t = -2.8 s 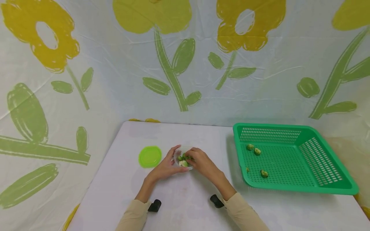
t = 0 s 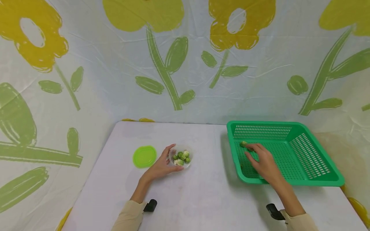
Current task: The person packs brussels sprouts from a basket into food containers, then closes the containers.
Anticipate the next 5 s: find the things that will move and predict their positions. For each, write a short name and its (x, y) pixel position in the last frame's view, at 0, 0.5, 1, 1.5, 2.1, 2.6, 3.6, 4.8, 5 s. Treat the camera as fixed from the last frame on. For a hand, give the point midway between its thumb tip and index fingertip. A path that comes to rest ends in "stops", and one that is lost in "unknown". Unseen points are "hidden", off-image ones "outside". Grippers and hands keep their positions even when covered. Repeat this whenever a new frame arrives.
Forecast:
green brussels sprout: (257, 169) (257, 169) (257, 169) (257, 167) (254, 163) (251, 157) (237, 145) (206, 144) (202, 145)
right hand: (247, 152) (251, 158) (254, 167) (256, 169) (255, 164) (250, 156) (237, 146) (205, 145) (201, 146)

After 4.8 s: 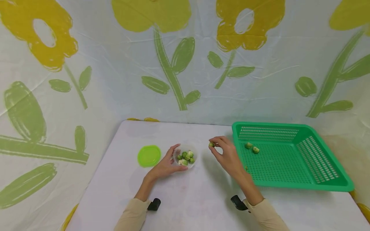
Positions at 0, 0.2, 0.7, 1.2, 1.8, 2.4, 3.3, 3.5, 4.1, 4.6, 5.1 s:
green brussels sprout: (211, 145) (207, 146) (196, 148) (188, 152) (181, 154) (181, 153) (182, 154) (182, 154) (182, 154) hidden hidden
right hand: (210, 146) (206, 146) (194, 149) (187, 152) (180, 155) (180, 155) (186, 155) (190, 154) (205, 149) (220, 147) (234, 146)

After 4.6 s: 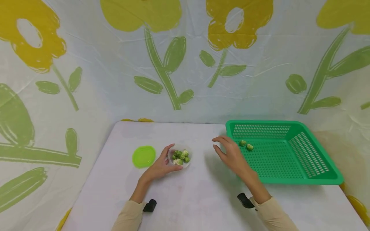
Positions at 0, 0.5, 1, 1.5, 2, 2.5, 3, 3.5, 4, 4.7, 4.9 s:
small pale brussels sprout: (241, 165) (241, 165) (241, 165) (241, 165) (241, 165) (240, 165) (240, 161) (241, 153) (240, 146) (225, 145) (220, 145)
right hand: (214, 145) (228, 144) (239, 146) (239, 157) (240, 165) (238, 167) (239, 163) (241, 154) (239, 147) (226, 147) (220, 147)

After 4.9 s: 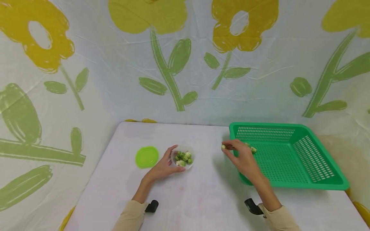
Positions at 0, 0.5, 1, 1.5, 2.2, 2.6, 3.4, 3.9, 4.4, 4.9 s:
small pale brussels sprout: (223, 147) (209, 149) (195, 151) (185, 154) (179, 158) (178, 159) (177, 159) hidden hidden hidden
right hand: (223, 149) (208, 150) (194, 153) (185, 156) (179, 160) (178, 161) (179, 162) (185, 159) (196, 153) (209, 144)

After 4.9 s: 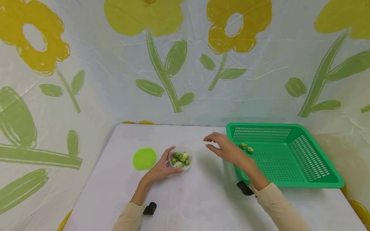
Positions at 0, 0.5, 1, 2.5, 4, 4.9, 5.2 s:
green brussels sprout: (243, 146) (243, 146) (243, 146) (243, 145) (243, 137) (239, 134) (235, 136)
right hand: (206, 144) (220, 135) (233, 131) (243, 143) (244, 138) (240, 135) (237, 138)

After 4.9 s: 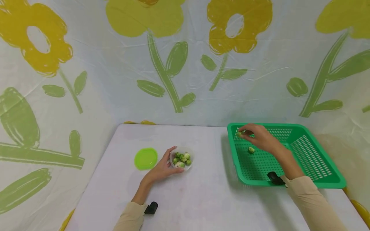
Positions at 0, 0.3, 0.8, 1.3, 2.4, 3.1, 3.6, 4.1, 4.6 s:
green brussels sprout: (239, 134) (236, 136) (226, 139) (216, 142) (191, 151) (182, 157) (180, 159) stops
right hand: (241, 135) (237, 138) (228, 141) (218, 145) (192, 154) (183, 160) (180, 162) (178, 163) (182, 161)

